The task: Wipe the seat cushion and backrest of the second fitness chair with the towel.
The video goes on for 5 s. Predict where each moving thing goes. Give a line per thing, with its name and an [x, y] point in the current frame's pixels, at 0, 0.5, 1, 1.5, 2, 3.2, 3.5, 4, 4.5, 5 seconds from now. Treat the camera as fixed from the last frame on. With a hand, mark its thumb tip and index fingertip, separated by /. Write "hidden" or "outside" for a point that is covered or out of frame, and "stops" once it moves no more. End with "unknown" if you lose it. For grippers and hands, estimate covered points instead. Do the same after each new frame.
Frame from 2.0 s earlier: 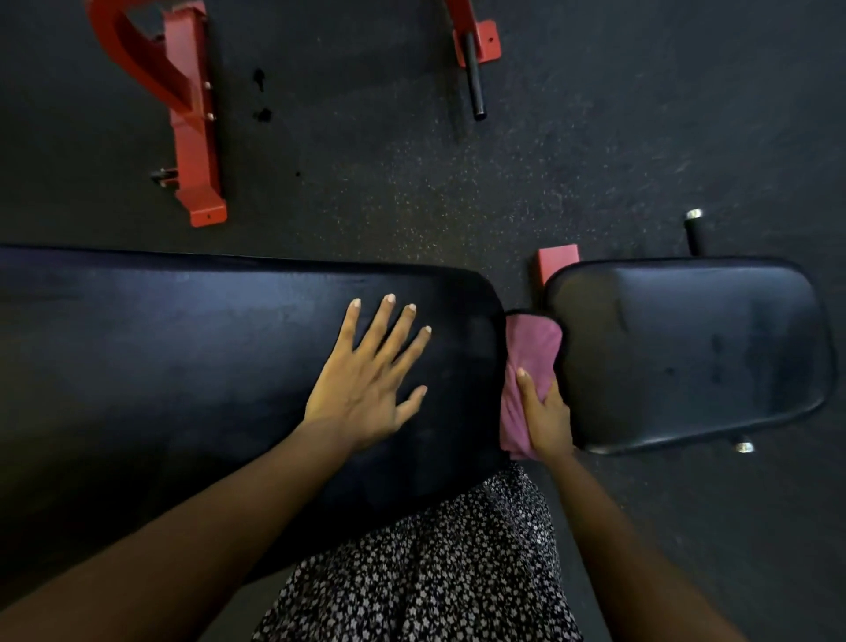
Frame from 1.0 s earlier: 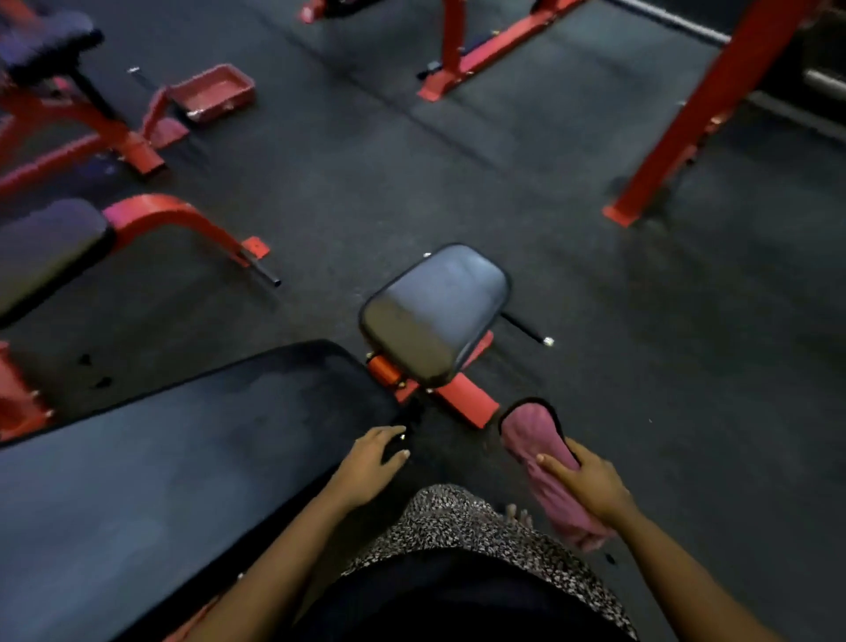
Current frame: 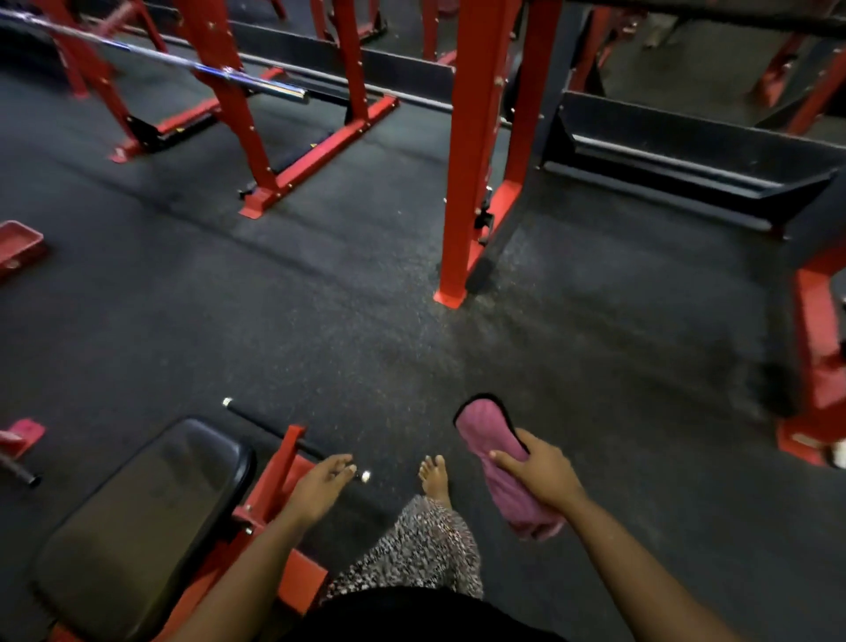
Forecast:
pink and grey towel: [505, 465] [448, 273] [351, 187] [180, 187] [48, 200] outside outside outside outside outside
left hand: [351, 469]/[350, 458] [316, 270]/[313, 269] [268, 258]/[261, 264] [172, 275]/[172, 287] outside outside outside outside outside outside
right hand: [485, 443]/[495, 427] [436, 267]/[434, 259] [336, 183]/[331, 183] [168, 185]/[163, 193] [26, 202]/[19, 209] outside outside outside outside outside

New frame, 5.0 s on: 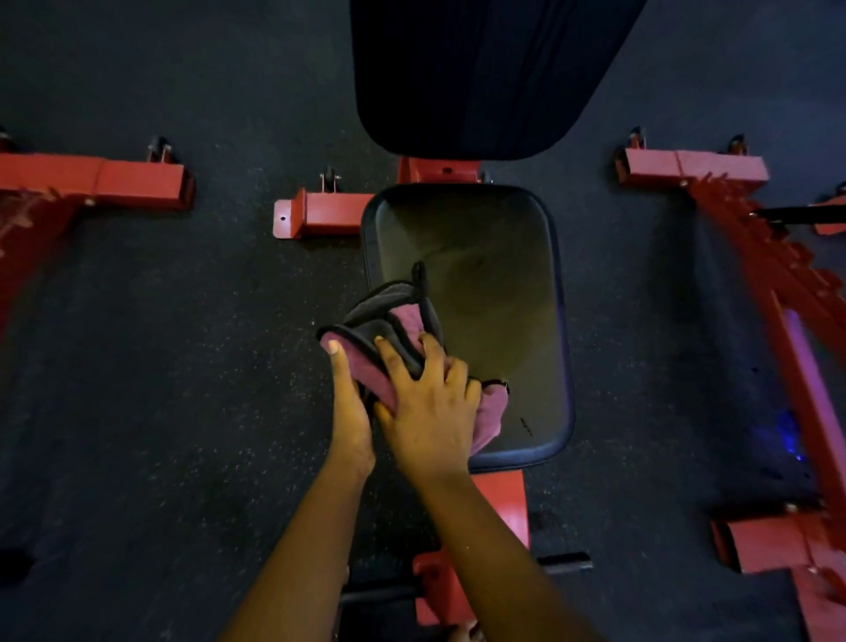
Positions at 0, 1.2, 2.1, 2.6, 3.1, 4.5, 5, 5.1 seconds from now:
pink and grey towel: [410, 357] [556, 234] [583, 432] [521, 465] [452, 497] [390, 204] [483, 202] [505, 204]
left hand: [344, 344]/[377, 330] [522, 352]/[502, 307] [521, 350]/[508, 301] [442, 416]/[430, 355] [353, 420]/[345, 393] [392, 286]/[360, 299] stops
right hand: [377, 410]/[391, 346] [543, 235]/[558, 218] [561, 420]/[594, 418] [495, 454]/[550, 480] [416, 511]/[460, 445] [370, 196]/[356, 171] [474, 193]/[463, 169] [498, 196]/[485, 170]

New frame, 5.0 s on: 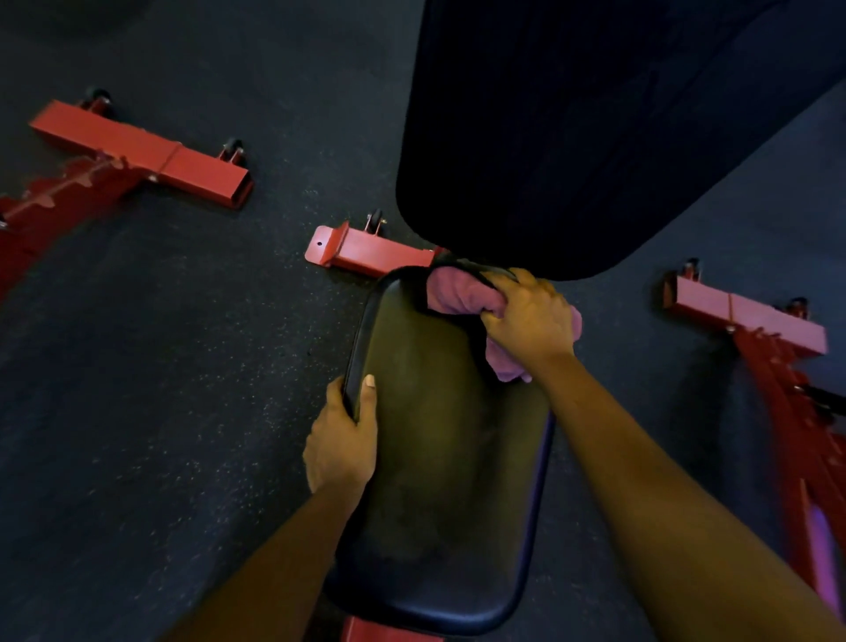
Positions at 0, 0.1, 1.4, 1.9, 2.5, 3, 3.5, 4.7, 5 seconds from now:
pink and grey towel: [497, 315] [518, 324] outside [362, 383] outside [590, 1] outside outside outside
left hand: [369, 378]/[338, 372] [368, 377]/[337, 373] outside outside outside outside outside outside outside
right hand: [489, 305]/[487, 274] [513, 316]/[509, 282] outside [350, 390]/[525, 300] outside [561, 11]/outside unknown

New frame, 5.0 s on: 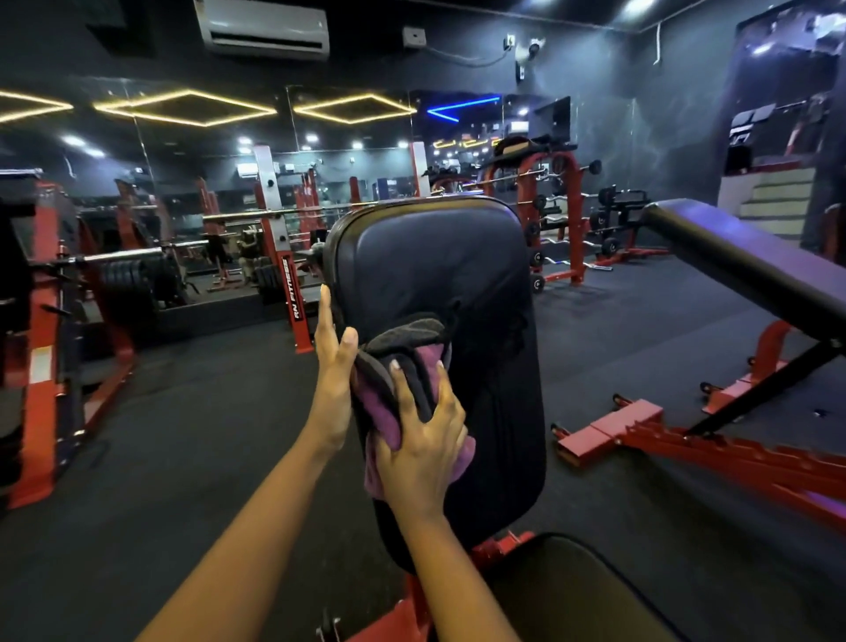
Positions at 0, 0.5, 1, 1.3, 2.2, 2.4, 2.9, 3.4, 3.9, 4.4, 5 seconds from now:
pink and grey towel: [407, 400] [542, 398] [446, 497] [436, 520] [493, 476] [467, 332] [370, 227] [471, 204] [534, 248] [551, 392] hidden
left hand: [360, 329]/[330, 291] [401, 424]/[348, 381] [399, 421]/[348, 383] [405, 462]/[358, 422] [356, 395]/[317, 366] [349, 322]/[315, 301] [348, 291]/[324, 287] [357, 296]/[321, 282] [486, 388]/[498, 339] [485, 418]/[489, 367] [483, 425]/[490, 371]
right hand: [382, 411]/[407, 353] [535, 390]/[564, 373] [415, 521]/[448, 472] [417, 541]/[446, 492] [490, 458]/[505, 442] [444, 305]/[483, 277] [312, 220]/[330, 181] [434, 176]/[450, 169] [523, 227]/[531, 228] [542, 383]/[549, 384] unknown

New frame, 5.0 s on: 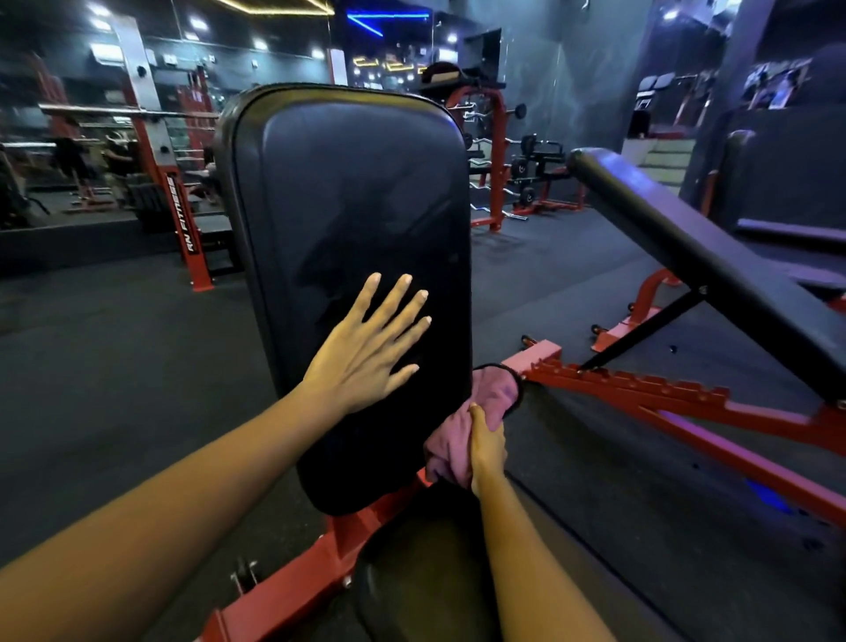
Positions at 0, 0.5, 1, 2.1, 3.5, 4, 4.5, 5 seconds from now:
pink and grey towel: hidden hidden [341, 591] [287, 266] [495, 541] [535, 569] [535, 568] outside
left hand: [416, 365]/[425, 308] [356, 433]/[374, 377] [327, 463]/[332, 403] [140, 333]/[197, 298] [363, 544]/[342, 508] [472, 610]/[451, 551] [483, 627]/[458, 569] outside

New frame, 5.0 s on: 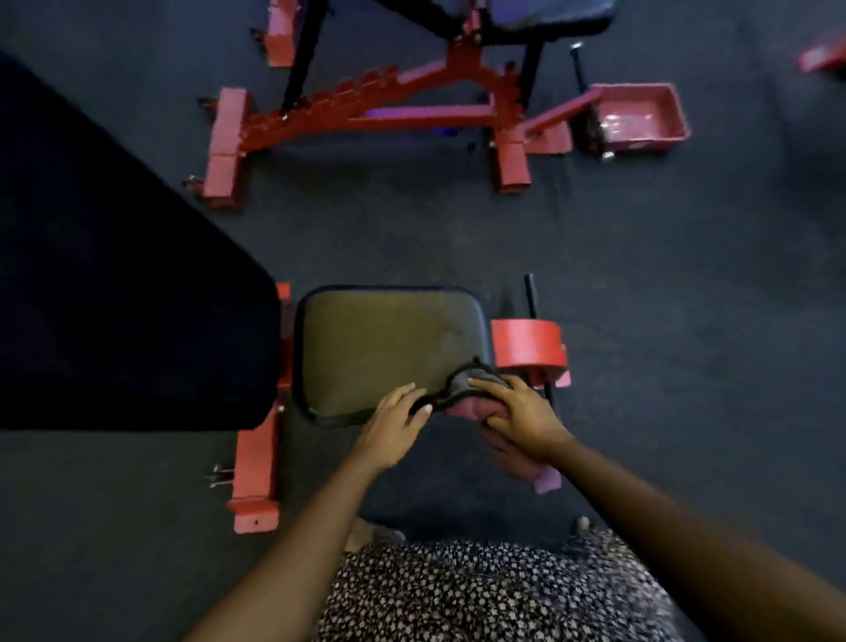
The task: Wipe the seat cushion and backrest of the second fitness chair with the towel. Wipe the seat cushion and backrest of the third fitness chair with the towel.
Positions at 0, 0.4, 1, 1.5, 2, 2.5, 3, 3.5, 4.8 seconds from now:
pink and grey towel: [494, 417] outside outside outside [761, 25] outside outside outside outside
left hand: [436, 406]/[431, 390] [695, 384]/[680, 370] [734, 290]/[714, 285] [734, 109]/[703, 120] [672, 104]/[648, 121] [446, 11]/[433, 25] outside outside outside
right hand: [497, 415]/[478, 373] outside/[844, 401] outside outside [747, 14]/[708, 15] outside outside outside outside

